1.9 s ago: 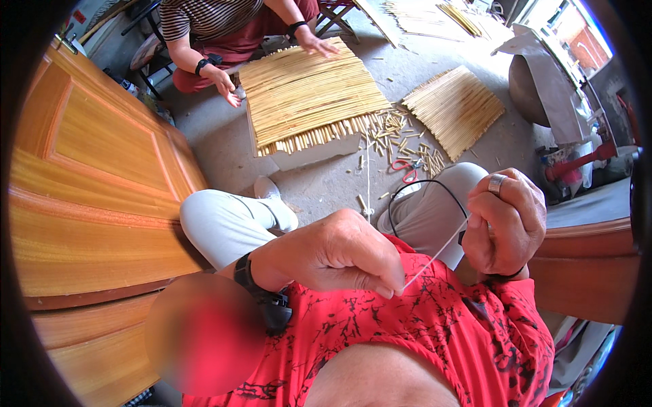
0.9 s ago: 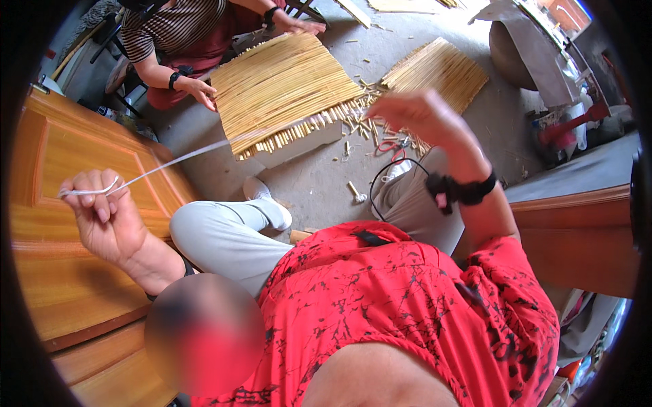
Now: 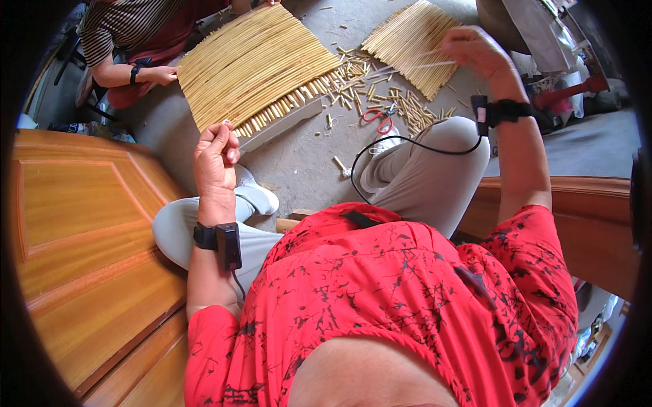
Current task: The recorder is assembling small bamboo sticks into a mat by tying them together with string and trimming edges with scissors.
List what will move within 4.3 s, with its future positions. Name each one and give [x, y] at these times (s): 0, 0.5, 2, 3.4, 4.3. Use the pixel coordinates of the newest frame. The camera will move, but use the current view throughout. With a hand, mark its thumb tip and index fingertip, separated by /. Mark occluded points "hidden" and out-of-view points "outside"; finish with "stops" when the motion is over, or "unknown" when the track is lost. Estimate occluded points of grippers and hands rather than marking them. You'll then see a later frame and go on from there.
white string: [351, 79] [302, 137] [271, 73] hidden hidden
large bamboo stick mat with trimmed edges: [255, 64] [255, 64] [255, 64] [240, 85] [230, 76]
left hand: [221, 125]/[227, 128] [205, 145]/[209, 145] [122, 155]/[125, 153] [216, 155]/[216, 153] [201, 129]/[190, 123]
right hand: [444, 55]/[448, 58] [397, 102]/[404, 106] [495, 31]/[496, 35] [321, 52]/[307, 41] unknown

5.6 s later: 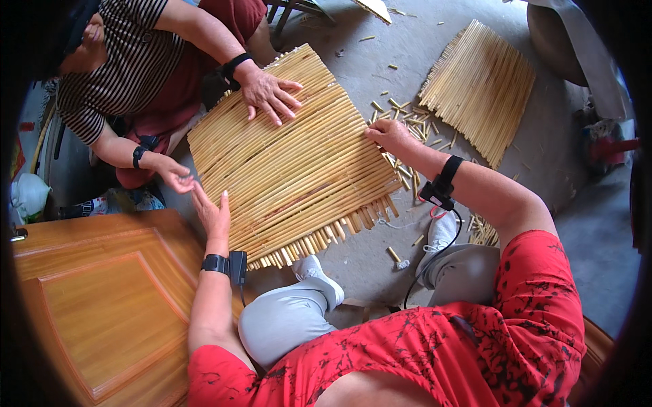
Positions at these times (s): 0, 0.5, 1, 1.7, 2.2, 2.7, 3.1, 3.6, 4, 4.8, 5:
large bamboo stick mat with trimmed edges: [290, 158] [292, 154] [297, 173] [291, 162] [295, 165] [280, 164] [285, 155] [280, 169] [278, 184] stops
left hand: [223, 193]/[195, 183] [264, 184]/[243, 161] [207, 216]/[213, 215] [233, 242]/[234, 239] [233, 243]/[230, 244] [218, 220]/[216, 216] [225, 180]/[222, 187] [220, 185]/[224, 186] [245, 262]/[246, 247] [257, 268]/[260, 246] [255, 266]/[255, 245]
right hand: [363, 131]/[367, 134] [362, 130]/[361, 124] [394, 144]/[400, 156] [393, 200]/[399, 208] [398, 193]/[406, 203] [397, 117]/[393, 94] [272, 185]/[258, 153] [276, 186]/[258, 155] [276, 179]/[254, 153] [242, 218]/[226, 186] [238, 216]/[220, 183]

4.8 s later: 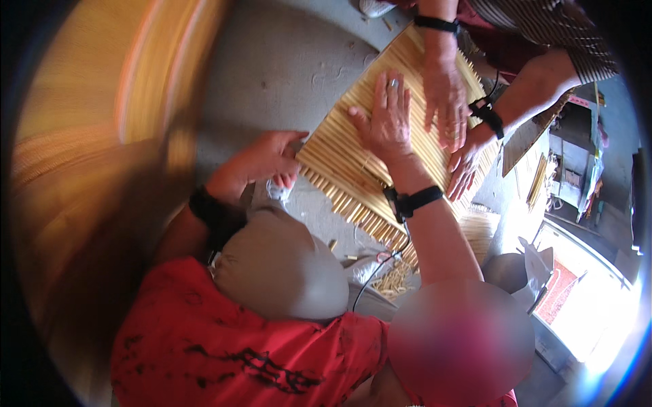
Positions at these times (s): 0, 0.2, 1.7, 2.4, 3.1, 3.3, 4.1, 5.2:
left hand: [301, 167]/[314, 144] [302, 164]/[314, 137] [301, 166]/[295, 161] [317, 143]/[307, 144] [314, 144]/[308, 136] [313, 144]/[309, 135] [424, 137]/[436, 133] [421, 125]/[437, 104]
right hand: [350, 112]/[385, 78] [354, 108]/[390, 72] [335, 126]/[369, 87] [336, 123]/[368, 86] [338, 121]/[366, 86] [336, 120]/[365, 85] [327, 130]/[346, 94] [323, 129]/[350, 89]

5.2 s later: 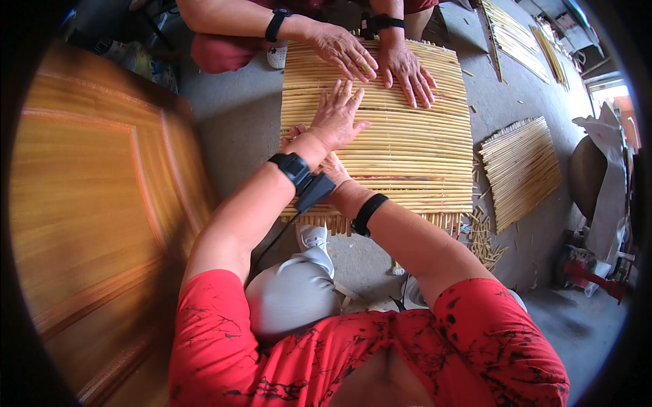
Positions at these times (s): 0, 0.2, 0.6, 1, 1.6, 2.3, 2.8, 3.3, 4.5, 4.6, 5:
left hand: [364, 118]/[359, 91] [376, 132]/[363, 91] [332, 94]/[327, 75] [302, 118]/[292, 93] [328, 159]/[320, 128] [318, 159]/[312, 130] [337, 142]/[338, 110] [395, 121]/[391, 93] unknown
right hand: [293, 182]/[286, 144] [294, 178]/[288, 141] [293, 170]/[294, 139] [299, 158]/[294, 130] [311, 146]/[313, 118] [423, 151]/[432, 111] [413, 148]/[427, 108] [442, 119]/[448, 95] [445, 64]/[439, 62] [444, 63]/[438, 59] [444, 54]/[439, 45]

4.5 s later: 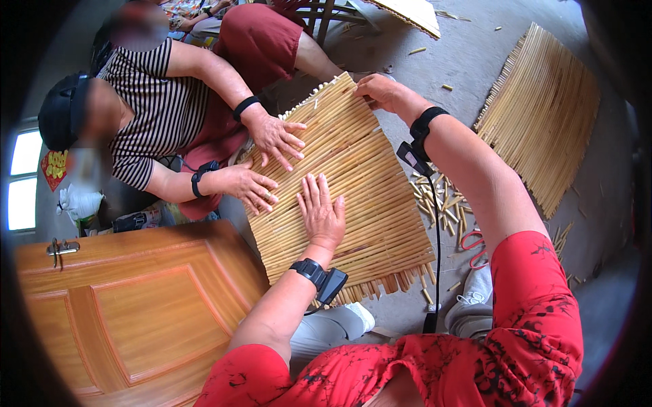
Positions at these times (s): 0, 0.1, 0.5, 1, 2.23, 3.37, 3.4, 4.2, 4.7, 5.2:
right hand: [351, 92]/[349, 92] [351, 91]/[346, 89] [348, 79]/[341, 71] [349, 72]/[347, 66] [430, 254]/[430, 270] [414, 159]/[406, 169] [406, 151]/[398, 161] [370, 129]/[379, 105] [371, 134]/[384, 109] [369, 140]/[381, 110]

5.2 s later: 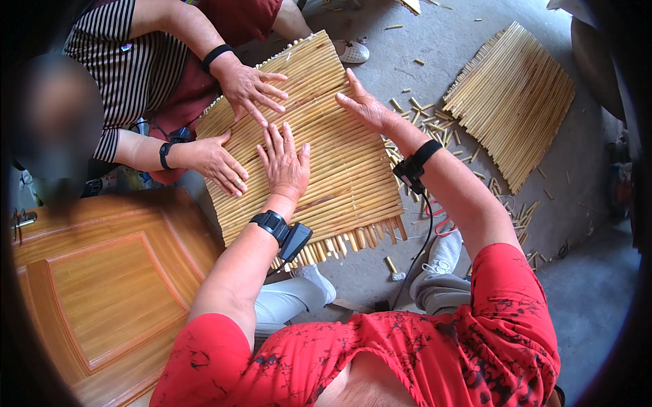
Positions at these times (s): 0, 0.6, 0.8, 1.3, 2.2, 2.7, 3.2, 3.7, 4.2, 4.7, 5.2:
right hand: [335, 96]/[349, 69] [355, 82]/[349, 73] [354, 86]/[349, 75] [360, 80]/[355, 72] [363, 134]/[372, 105] [372, 129]/[377, 110] [377, 104]/[362, 102] [368, 95]/[360, 87] [367, 94]/[361, 94] [390, 75]/[378, 74] [376, 88]/[361, 84]

